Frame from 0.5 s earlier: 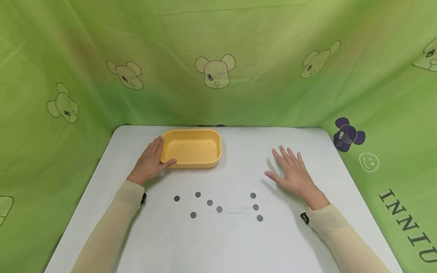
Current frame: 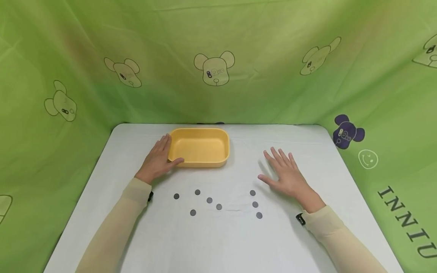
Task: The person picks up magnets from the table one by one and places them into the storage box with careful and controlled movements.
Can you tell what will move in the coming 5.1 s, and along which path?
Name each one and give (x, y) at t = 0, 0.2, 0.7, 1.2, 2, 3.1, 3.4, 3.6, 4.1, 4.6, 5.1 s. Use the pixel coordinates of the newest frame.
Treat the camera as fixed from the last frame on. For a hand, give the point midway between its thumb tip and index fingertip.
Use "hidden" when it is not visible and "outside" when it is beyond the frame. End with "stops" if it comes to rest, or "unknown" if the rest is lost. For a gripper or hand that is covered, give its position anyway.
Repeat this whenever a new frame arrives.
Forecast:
yellow plastic storage box: (199, 147) (203, 147) (212, 148) (219, 148) (225, 148) stops
round dark gray magnet: (253, 193) (253, 193) (253, 193) (253, 193) (253, 193) (251, 194) (250, 195) (249, 196) (245, 181) (242, 165) (235, 151)
right hand: (274, 164) (272, 167) (267, 174) (264, 184) (265, 194) (262, 194) (262, 196) (261, 196) (258, 182) (255, 167) (248, 153)

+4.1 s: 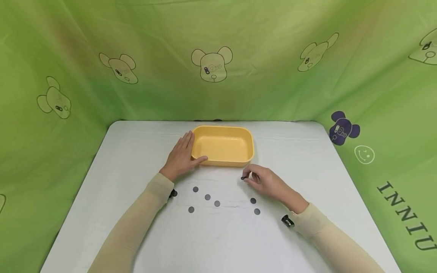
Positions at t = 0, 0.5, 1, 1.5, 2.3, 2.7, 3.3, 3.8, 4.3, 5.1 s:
round dark gray magnet: (243, 178) (240, 162) (233, 148) (226, 146) (223, 149) (223, 150) stops
right hand: (256, 179) (253, 163) (246, 150) (239, 146) (235, 150) (235, 151) (236, 152) (236, 152) (236, 151) (237, 145)

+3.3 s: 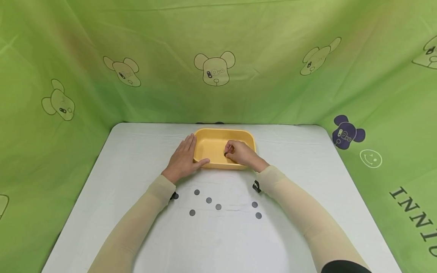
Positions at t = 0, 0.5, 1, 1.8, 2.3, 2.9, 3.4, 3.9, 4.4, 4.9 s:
right hand: (238, 155) (238, 155) (238, 154) (239, 148) (248, 155) (260, 171) (265, 183) (267, 195) (267, 202) (267, 203)

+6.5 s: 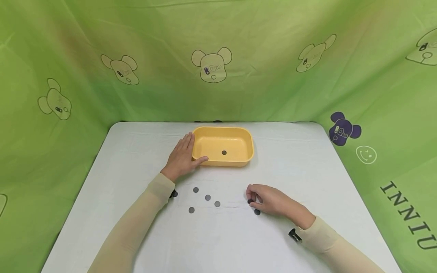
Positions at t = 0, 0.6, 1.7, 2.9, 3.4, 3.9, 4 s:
round dark gray magnet: (250, 201) (245, 195) (236, 169) (225, 150) (222, 150) stops
right hand: (261, 202) (258, 195) (248, 170) (237, 151) (234, 151) stops

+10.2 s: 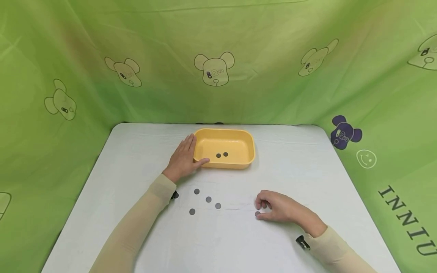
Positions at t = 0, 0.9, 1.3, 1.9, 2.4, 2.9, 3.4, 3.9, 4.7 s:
round dark gray magnet: (257, 215) (258, 214) (256, 214) (250, 204) (246, 187) (240, 174) (237, 166) (232, 159) (229, 153)
right hand: (269, 213) (269, 214) (267, 214) (262, 206) (257, 189) (252, 176) (249, 167) (244, 160) (241, 155)

